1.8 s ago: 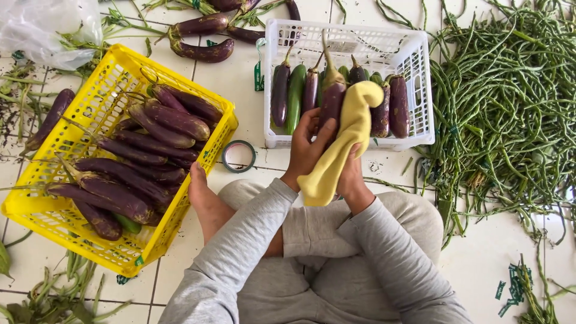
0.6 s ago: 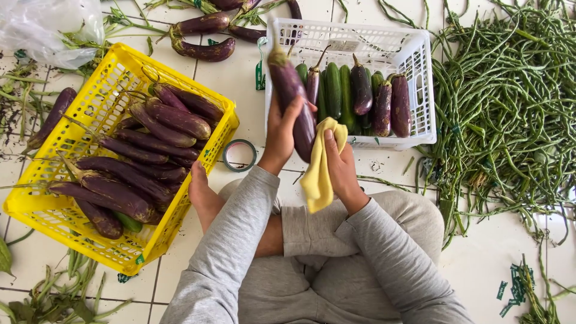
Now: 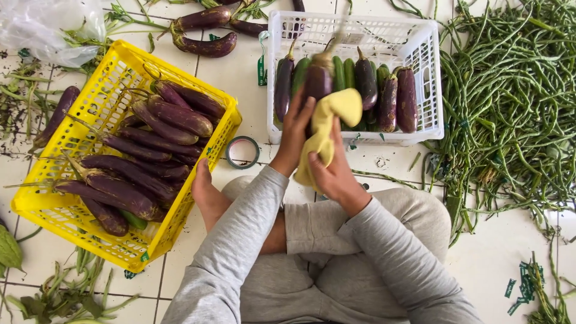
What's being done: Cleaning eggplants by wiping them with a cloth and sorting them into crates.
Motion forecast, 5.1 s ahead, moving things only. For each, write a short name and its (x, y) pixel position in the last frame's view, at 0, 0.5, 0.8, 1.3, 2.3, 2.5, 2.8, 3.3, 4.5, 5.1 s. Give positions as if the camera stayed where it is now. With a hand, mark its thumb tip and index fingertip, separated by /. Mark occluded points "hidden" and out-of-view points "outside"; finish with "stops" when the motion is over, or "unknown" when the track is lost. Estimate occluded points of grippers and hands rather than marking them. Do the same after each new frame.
yellow cloth: (328, 128) (358, 144) (322, 137) (353, 135) (305, 164) (318, 157) (346, 136) (361, 143) (364, 133) (355, 130)
glossy purple eggplant: (318, 88) (358, 106) (306, 94) (351, 103) (303, 93) (299, 95) (309, 109) (330, 135) (325, 110) (318, 106)
left hand: (313, 98)/(308, 80) (353, 125)/(344, 91) (300, 102)/(305, 88) (340, 122)/(343, 104) (299, 103)/(302, 80) (293, 97)/(294, 79) (318, 131)/(312, 90) (342, 160)/(349, 128) (338, 133)/(337, 115) (332, 125)/(326, 108)
right hand: (308, 147)/(336, 109) (374, 122)/(366, 110) (315, 154)/(321, 126) (360, 132)/(344, 124) (302, 144)/(306, 124) (328, 132)/(321, 116) (386, 111)/(358, 103) (390, 115)/(370, 112) (387, 120)/(383, 115) (366, 127)/(370, 119)

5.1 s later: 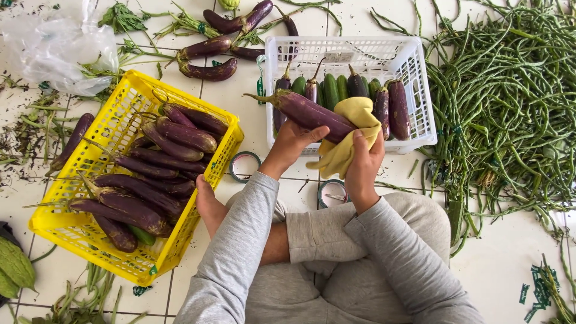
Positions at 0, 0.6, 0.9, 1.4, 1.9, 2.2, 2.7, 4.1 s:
yellow cloth: (349, 135) (345, 129) (333, 136) (324, 152) (315, 174) (311, 174) (348, 123) (308, 138)
glossy purple eggplant: (313, 115) (286, 110) (324, 112) (301, 102) (302, 109) (295, 111) (282, 115) (285, 99)
left hand: (328, 132)/(322, 117) (298, 109)/(292, 97) (315, 122)/(328, 118) (327, 121)/(310, 97) (323, 118)/(310, 91) (316, 110)/(298, 95) (261, 101)/(277, 97) (274, 97)/(274, 81)
right hand: (359, 131)/(363, 124) (379, 129)/(365, 116) (327, 141)/(338, 113) (357, 129)/(328, 120) (332, 134)/(313, 132) (328, 136)/(310, 133) (394, 118)/(371, 98) (302, 153)/(312, 123)

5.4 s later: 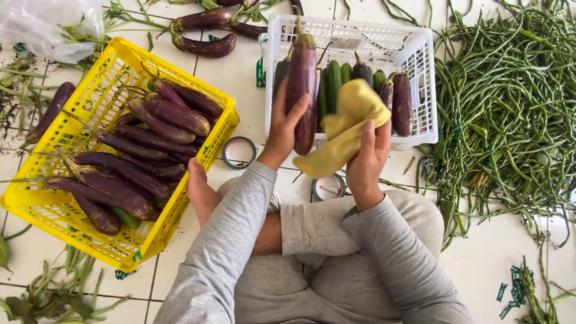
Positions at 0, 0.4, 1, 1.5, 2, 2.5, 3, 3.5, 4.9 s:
yellow cloth: (347, 128) (356, 104) (355, 105) (308, 150) (361, 125) (315, 175) (349, 91) (289, 145) (284, 186)
glossy purple eggplant: (302, 95) (333, 112) (334, 119) (284, 85) (321, 101) (314, 89) (335, 97) (272, 67) (289, 85)
left hand: (309, 96)/(298, 67) (322, 107)/(334, 92) (326, 116)/(337, 99) (283, 88)/(270, 73) (330, 112)/(323, 91) (330, 102)/(304, 71) (326, 107)/(324, 77) (284, 81)/(258, 52) (232, 146)/(225, 131)
right hand: (376, 124)/(376, 109) (335, 139)/(350, 106) (333, 137)/(348, 104) (330, 131)/(326, 114) (377, 128)/(367, 110) (326, 131)/(315, 129) (316, 138)/(337, 95) (288, 157)/(287, 138) (288, 198)/(297, 194)

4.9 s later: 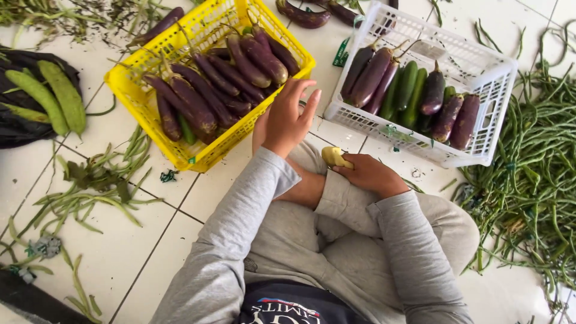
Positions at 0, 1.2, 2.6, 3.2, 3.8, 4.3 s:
yellow cloth: (336, 157) (333, 158) (449, 109) (432, 115) (432, 93) (457, 106)
scarred dark purple eggplant: (193, 103) (192, 103) (420, 55) (406, 54) (413, 90) (434, 99)
left hand: (320, 94)/(315, 84) (220, 118)/(187, 111) (413, 97)/(413, 45) (405, 99)/(401, 48) (394, 92)/(412, 91) (419, 106)/(428, 94)
right hand: (336, 167)/(343, 170) (330, 167)/(334, 166) (506, 134)/(461, 93) (466, 108)/(456, 101) (408, 117)/(430, 93) (438, 121)/(468, 103)

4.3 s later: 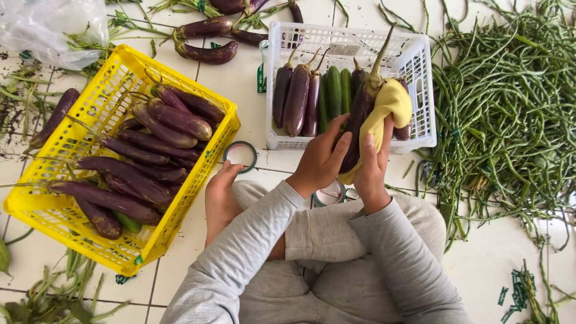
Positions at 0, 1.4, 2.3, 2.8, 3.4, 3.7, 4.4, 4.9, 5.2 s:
yellow cloth: (383, 117) (321, 143) (325, 153) (347, 128) (393, 119) (325, 111) (394, 113) (348, 128) (317, 141)
scarred dark purple eggplant: (358, 121) (349, 134) (345, 142) (330, 130) (316, 140) (316, 153) (303, 121) (337, 143) (289, 110)
left hand: (345, 135)/(351, 115) (347, 315)/(342, 295) (306, 198)/(278, 169) (345, 142)/(340, 116) (322, 125)/(319, 112) (321, 124)/(319, 113) (310, 109)/(308, 111) (339, 135)/(348, 131) (286, 103)/(293, 99)
right hand: (371, 138)/(392, 110) (358, 134)/(331, 129) (352, 142)/(333, 140) (354, 137)/(331, 123) (420, 134)/(438, 106) (326, 137)/(343, 114) (385, 120)/(403, 112) (350, 136)/(346, 124) (306, 162)/(304, 134)

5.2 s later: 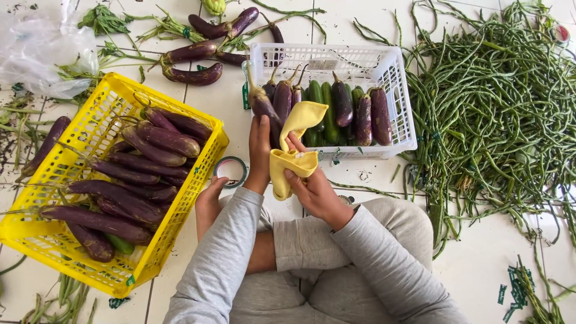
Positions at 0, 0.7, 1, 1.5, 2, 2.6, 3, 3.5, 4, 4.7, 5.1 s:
yellow cloth: (295, 148) (298, 159) (345, 150) (325, 163) (333, 139) (339, 139) (301, 168) (309, 154) (337, 143) (308, 156) (308, 161)
scarred dark purple eggplant: (267, 121) (255, 129) (305, 138) (305, 123) (317, 138) (323, 148) (285, 122) (303, 122) (322, 144) (299, 121) (300, 125)
left hand: (263, 114)/(271, 110) (245, 124)/(239, 111) (329, 151)/(311, 127) (320, 141)/(313, 118) (316, 136)/(323, 128) (321, 140)/(328, 136) (269, 122)/(278, 119) (288, 131)/(295, 124) (317, 143)/(326, 136) (287, 130)/(294, 124) (284, 131)/(293, 129)
right hand: (286, 170)/(282, 143) (303, 153)/(288, 147) (361, 130)/(341, 131) (330, 132)/(312, 139) (347, 140)/(328, 135) (342, 136)/(330, 136) (290, 181)/(285, 174) (310, 160)/(295, 158) (343, 144)/(330, 138) (308, 157)/(295, 160) (306, 163)/(297, 165)

